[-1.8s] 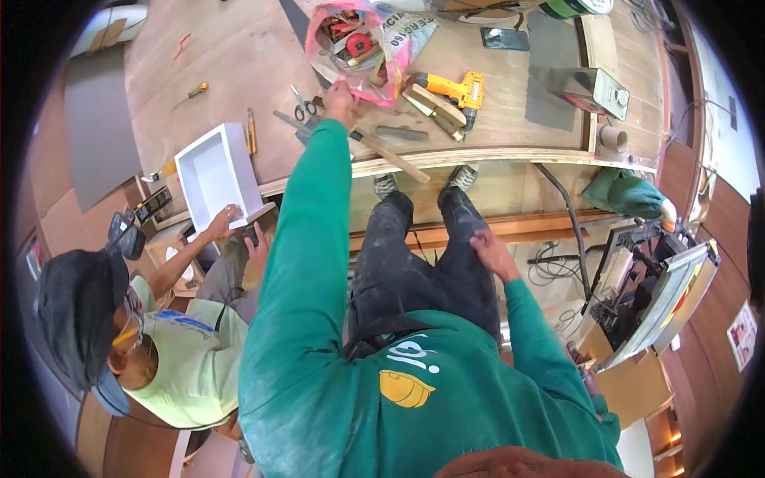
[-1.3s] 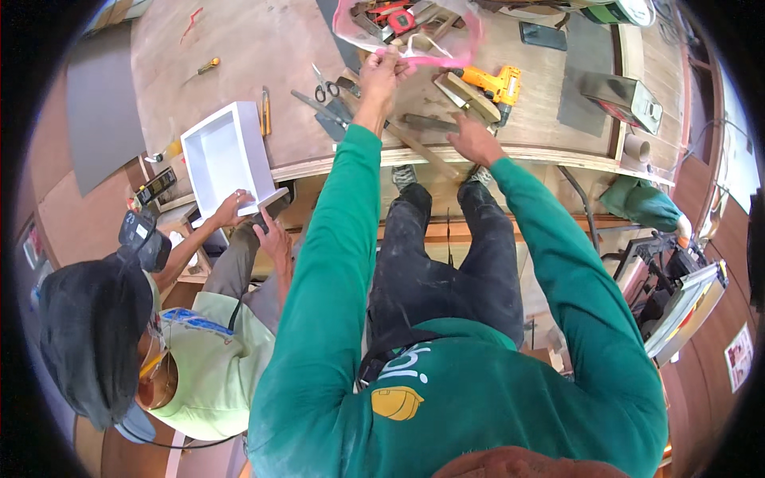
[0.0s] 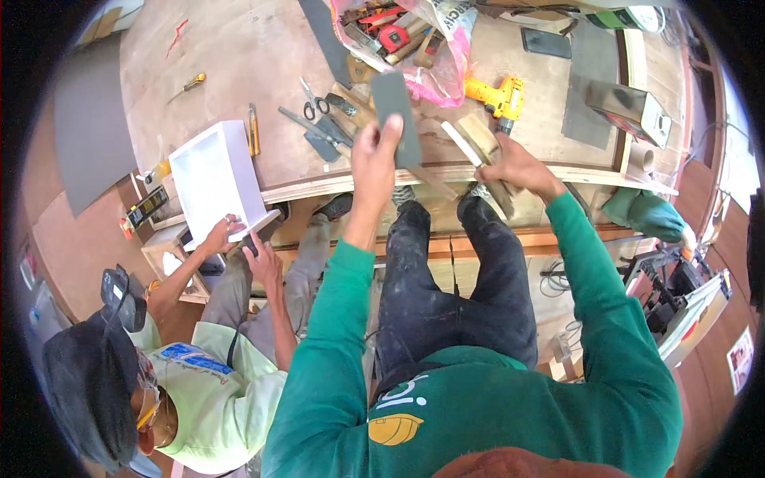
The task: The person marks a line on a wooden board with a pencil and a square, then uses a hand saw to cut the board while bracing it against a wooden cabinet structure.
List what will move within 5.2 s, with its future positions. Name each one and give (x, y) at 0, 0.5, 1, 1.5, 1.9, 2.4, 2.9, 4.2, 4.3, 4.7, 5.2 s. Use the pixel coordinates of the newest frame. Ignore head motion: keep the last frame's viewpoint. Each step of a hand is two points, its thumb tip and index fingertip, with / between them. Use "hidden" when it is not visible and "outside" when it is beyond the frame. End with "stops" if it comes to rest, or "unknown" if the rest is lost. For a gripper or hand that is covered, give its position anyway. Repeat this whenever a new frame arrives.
pink plastic tool sack: (406, 45) (400, 64) (398, 70) (398, 70) (398, 70) (398, 70) (390, 49) (422, 87) (425, 86) (426, 94) (421, 94)
orange cordless drill: (500, 97) (500, 97) (500, 97) (500, 97) (500, 97) (500, 97) (500, 97) (500, 97) (500, 97) (497, 101) (547, 162)
long wooden-handled hammer: (426, 178) (426, 178) (426, 178) (392, 153) (397, 149) (444, 137) (410, 128) stops
bunch of wooden-handled chisels: (480, 155) (414, 48) (400, 53) stops
left hand: (399, 117)/(402, 113) (361, 4)/(377, 12) (321, 137)/(312, 140) (410, 222)/(399, 216) (367, 188)/(356, 183) (384, 206)/(371, 198) (380, 82)/(356, 90) (378, 102)/(379, 106) (379, 107)/(376, 111) (387, 110)/(374, 108) (405, 113)/(394, 106)
right hand: (478, 168)/(486, 140) (401, 19)/(385, 19) (392, 122)/(408, 98) (380, 134)/(401, 125) (405, 159)/(413, 150) (442, 148)/(450, 145) (429, 30)/(453, 20) (479, 27)/(468, 23) (522, 34)/(513, 26) (500, 121)/(519, 100) (569, 188)/(572, 164)

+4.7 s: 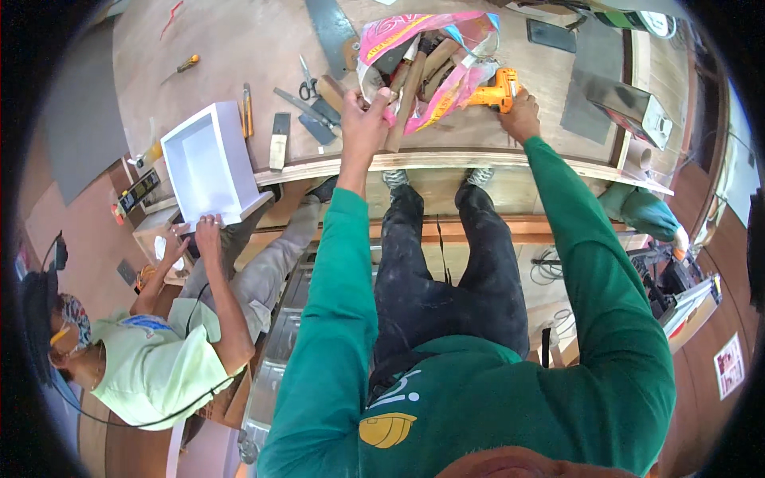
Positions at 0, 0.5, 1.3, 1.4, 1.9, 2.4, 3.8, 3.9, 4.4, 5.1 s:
pink plastic tool sack: (424, 69) (419, 70) (405, 72) (405, 73) (411, 73) (412, 75) (531, 227) (531, 236) (571, 275) (564, 400)
orange cordless drill: (497, 92) (545, 153) (468, 58) (485, 53) (547, 238) stops
wooden-handled hand saw: (333, 36) (333, 36) (333, 36) (333, 36) (333, 36) (333, 36) (375, 18) (379, 24) (375, 291) (589, 289)
left hand: (385, 90)/(372, 89) (402, 95)/(392, 89) (377, 101)/(378, 102) (388, 96)/(388, 98) (393, 91)/(398, 94) (378, 90)/(391, 84) (425, 54)/(382, 37) (434, 86)/(388, 63) (387, 372)/(371, 332) (609, 346)/(629, 304)
right hand: (499, 112)/(519, 93) (566, 179)/(570, 156) (469, 79)/(485, 68) (465, 64)/(483, 64) (464, 61)/(468, 44) (419, 109)/(418, 105) (558, 286)/(564, 293) (557, 283)/(560, 292) (547, 287)/(539, 290) (531, 362)/(523, 353)

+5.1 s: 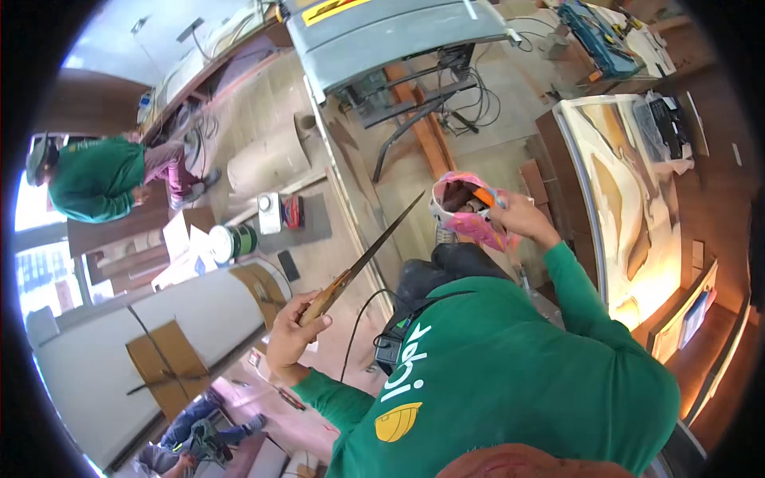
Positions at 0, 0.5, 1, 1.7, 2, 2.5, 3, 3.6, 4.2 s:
pink plastic tool sack: (472, 210) (499, 204) (540, 186) (633, 106) (652, 61) (636, 31) outside (544, 25) (542, 45)
wooden-handled hand saw: (365, 257) (453, 147) (421, 4) outside outside (348, 38) (334, 59) (277, 79) outside
left hand: (330, 323)/(320, 294) (349, 196)/(367, 165) (397, 88)/(384, 49) (416, 47)/(397, 23) (434, 61)/(403, 51) (404, 53)/(370, 54) (367, 51)/(337, 58) (345, 39)/(313, 70) outside
right hand: (496, 211)/(500, 212) (528, 197)/(526, 202) (626, 190)/(616, 206) (730, 125)/(724, 141) unknown

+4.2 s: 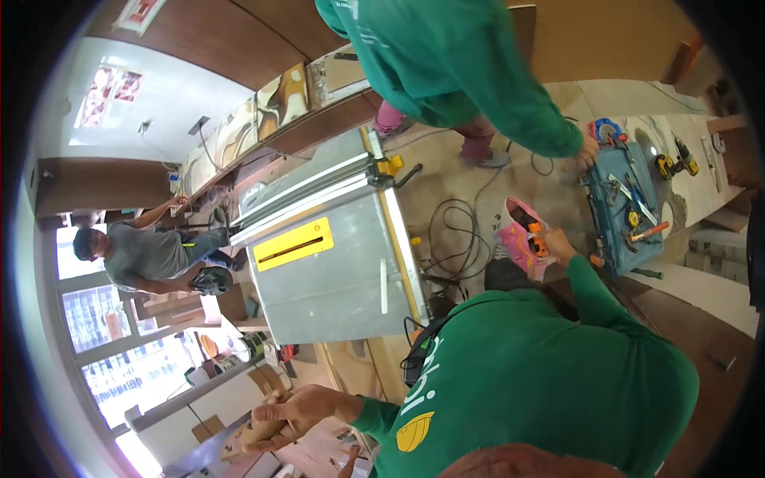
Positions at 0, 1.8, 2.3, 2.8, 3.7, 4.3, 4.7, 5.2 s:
pink plastic tool sack: (525, 238) (556, 257) (540, 302) (537, 261) (525, 178) (537, 158) (539, 131) (581, 103)
wooden-handled hand saw: (249, 435) hidden hidden hidden hidden hidden hidden (717, 111)
right hand: (537, 232)/(536, 238) (552, 276)/(552, 279) (538, 277)/(537, 281) (535, 252)/(533, 260) (545, 150)/(540, 164) (569, 130)/(562, 144) (566, 100)/(556, 111) (596, 68)/(585, 74)

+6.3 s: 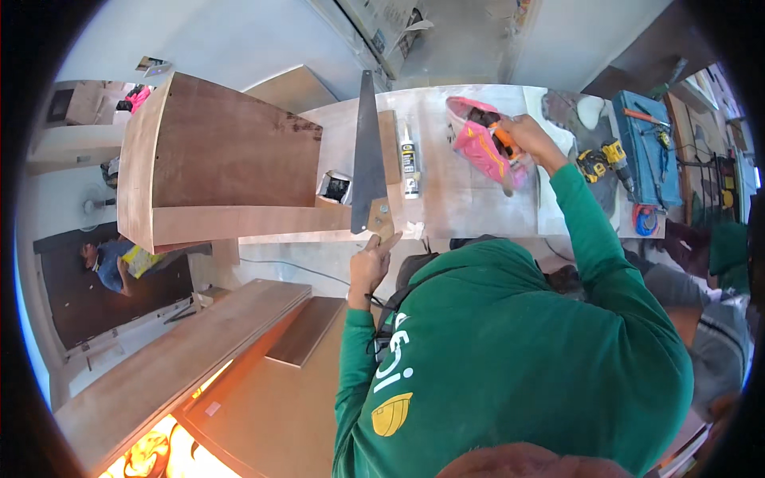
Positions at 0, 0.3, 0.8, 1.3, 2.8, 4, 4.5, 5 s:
pink plastic tool sack: (486, 143) (470, 129) (475, 131) (488, 135) (473, 134) (468, 141) (463, 123) (466, 118)
orange cordless drill: (503, 137) (503, 137) (503, 137) (503, 137) (503, 137) (478, 149) (482, 138) (472, 136)
wooden-handled hand saw: (369, 161) (367, 153) (370, 143) (384, 141) (368, 133) stops
left hand: (387, 256)/(399, 233) (393, 236)/(401, 212) (394, 206)/(398, 186) (411, 205)/(416, 189) (434, 160)/(418, 142) (429, 162)/(421, 148) (462, 122)/(443, 101) (449, 100)/(436, 101)
right hand: (499, 119)/(506, 136) (473, 103)/(480, 116) (488, 143)/(498, 126) (516, 257)/(530, 249) (492, 158)/(499, 153) (486, 148)/(484, 146) (495, 125)/(495, 125) (474, 121)/(478, 131)

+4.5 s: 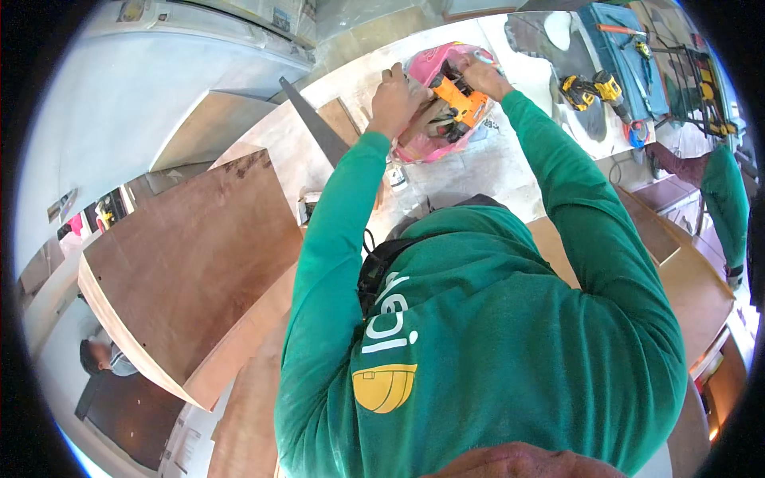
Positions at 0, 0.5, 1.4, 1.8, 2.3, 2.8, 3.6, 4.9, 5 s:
pink plastic tool sack: (442, 103) (447, 98) (432, 95) (429, 120) stops
orange cordless drill: (460, 102) (452, 107) (452, 107) (452, 107) (452, 107) (452, 107) (452, 107) (490, 167) (483, 178)
metal try square: hidden hidden hidden hidden (391, 81) (395, 218) (348, 227) (342, 227) (341, 230)
left hand: (433, 92)/(398, 70) (405, 66)/(388, 71) (417, 100)/(415, 91) (388, 147)/(384, 138) (385, 224)/(378, 217) (381, 214)/(406, 204) (367, 238)/(376, 230) (357, 236)/(366, 232) (358, 239)/(367, 234)
right hand: (463, 74)/(463, 71) (440, 78)/(444, 83) (413, 76)/(412, 69) (445, 79)/(441, 71) (408, 80)/(408, 73) (421, 251)/(420, 242) (456, 135)/(449, 119) (498, 168)/(499, 165) (485, 161)/(485, 159)

